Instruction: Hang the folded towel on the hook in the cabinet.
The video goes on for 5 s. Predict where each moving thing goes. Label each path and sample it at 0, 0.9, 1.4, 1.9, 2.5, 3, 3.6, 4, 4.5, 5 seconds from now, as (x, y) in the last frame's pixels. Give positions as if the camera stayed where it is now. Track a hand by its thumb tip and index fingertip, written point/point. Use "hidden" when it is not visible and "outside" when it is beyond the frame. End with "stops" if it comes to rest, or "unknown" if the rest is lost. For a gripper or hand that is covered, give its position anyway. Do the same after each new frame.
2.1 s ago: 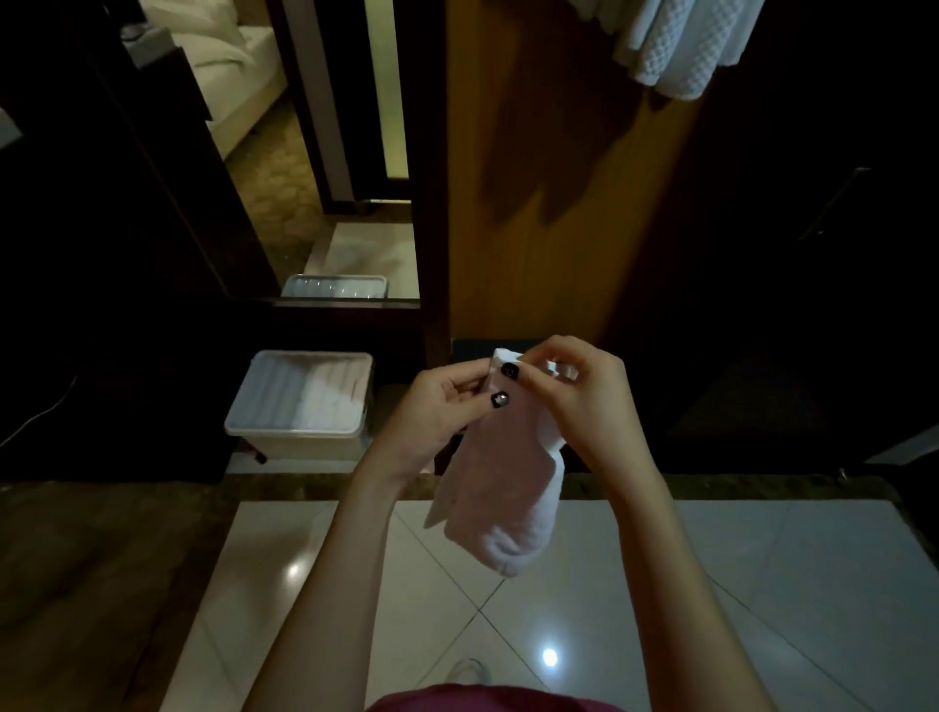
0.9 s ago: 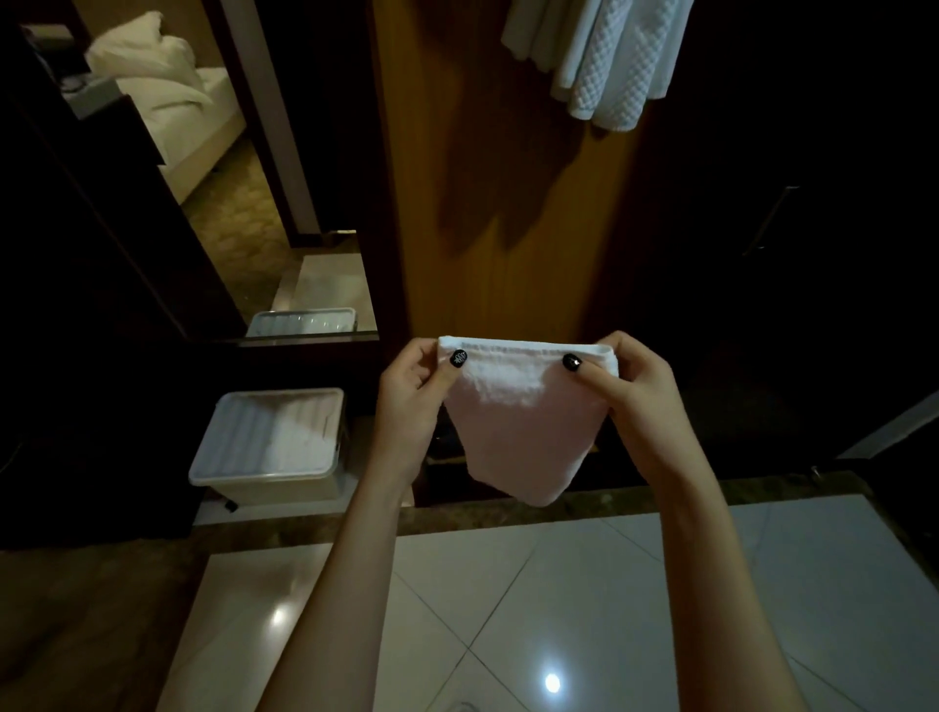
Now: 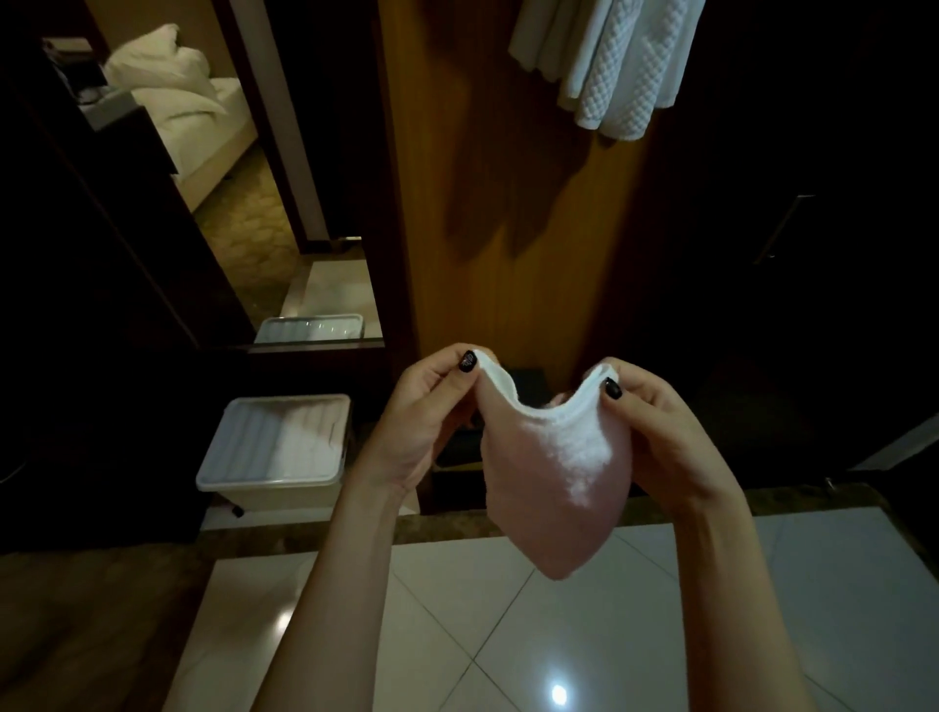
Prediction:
small white towel with red flower logo: (555, 477) (525, 481) (543, 470) (550, 357) (518, 253) (478, 245) (561, 268) (591, 280) (620, 275) (598, 231)
left hand: (481, 357)/(504, 363) (510, 363)/(539, 373) (523, 385)/(518, 342) (524, 236)/(519, 199) (524, 22)/(528, 1) (448, 19)/outside (449, 166)/(484, 146) (482, 191)/(514, 177) (490, 183)/(508, 174) (465, 124)/(484, 122)
right hand: (589, 382)/(578, 399) (517, 392)/(525, 390) (544, 368)/(537, 385) (562, 367)/(571, 365) (574, 266)/(543, 313) (528, 304)/(525, 357) (647, 279)/(653, 304) (687, 294)/(677, 300) (742, 265)/(746, 265) (717, 292)/(702, 278)

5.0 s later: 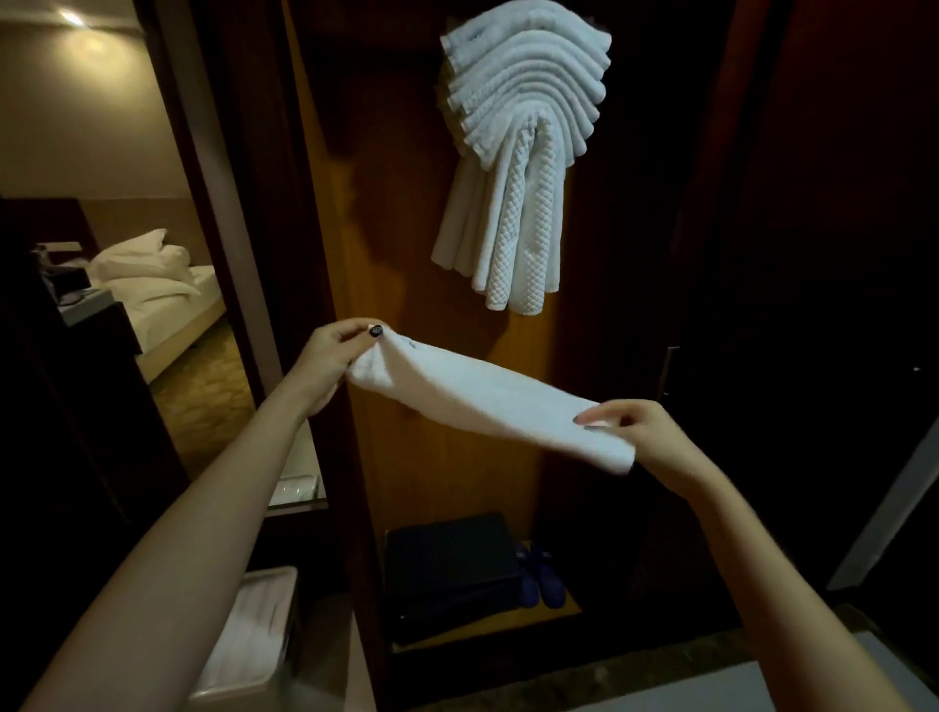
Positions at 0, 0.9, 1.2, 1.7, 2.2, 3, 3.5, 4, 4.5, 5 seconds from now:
small white towel with red flower logo: (490, 399) (455, 381) (460, 383) (523, 370) (554, 259) (548, 58) outside outside outside outside
left hand: (380, 330)/(394, 329) (381, 286)/(388, 281) (373, 301)/(373, 295) (403, 308)/(412, 311) (432, 219)/(442, 217) (447, 54)/(459, 40) (453, 0)/outside outside (460, 7)/(461, 11) outside
right hand: (592, 439)/(577, 429) (519, 464)/(530, 465) (540, 454)/(550, 460) (620, 382)/(607, 385) (652, 259)/(641, 267) (643, 50)/(629, 37) (608, 3)/outside (600, 7)/outside outside/(577, 11) outside

